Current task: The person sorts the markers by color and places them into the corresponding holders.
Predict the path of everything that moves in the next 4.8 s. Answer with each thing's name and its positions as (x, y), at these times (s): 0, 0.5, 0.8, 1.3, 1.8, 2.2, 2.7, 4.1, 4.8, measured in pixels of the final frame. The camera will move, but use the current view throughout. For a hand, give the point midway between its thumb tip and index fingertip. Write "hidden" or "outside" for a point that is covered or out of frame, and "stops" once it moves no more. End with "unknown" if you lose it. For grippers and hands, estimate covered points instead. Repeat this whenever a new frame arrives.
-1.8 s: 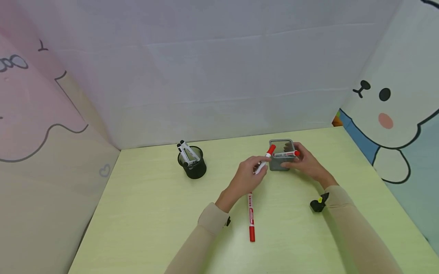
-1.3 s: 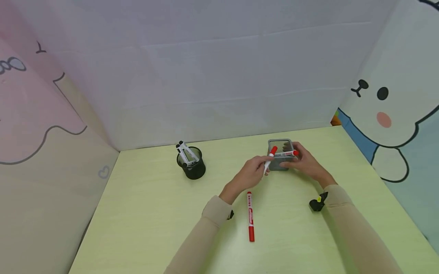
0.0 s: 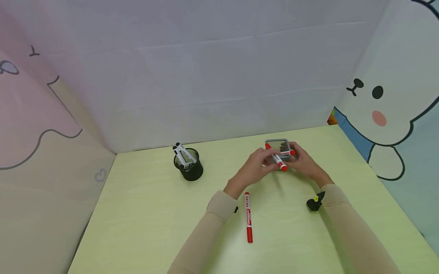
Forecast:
left hand: (279, 162) (285, 159) (284, 158) (283, 154) (281, 154) (280, 154) (275, 158) (259, 182) (251, 194)

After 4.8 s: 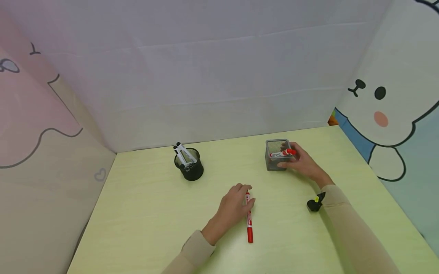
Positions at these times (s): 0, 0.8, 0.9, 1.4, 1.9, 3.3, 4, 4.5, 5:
white marker with red cap: (249, 218) (249, 218) (249, 218) (249, 217) (249, 211) (255, 179) (262, 162) (268, 150) (276, 140)
left hand: (252, 195) (250, 206) (250, 207) (249, 207) (248, 202) (256, 177) (262, 162) (268, 149) (276, 139)

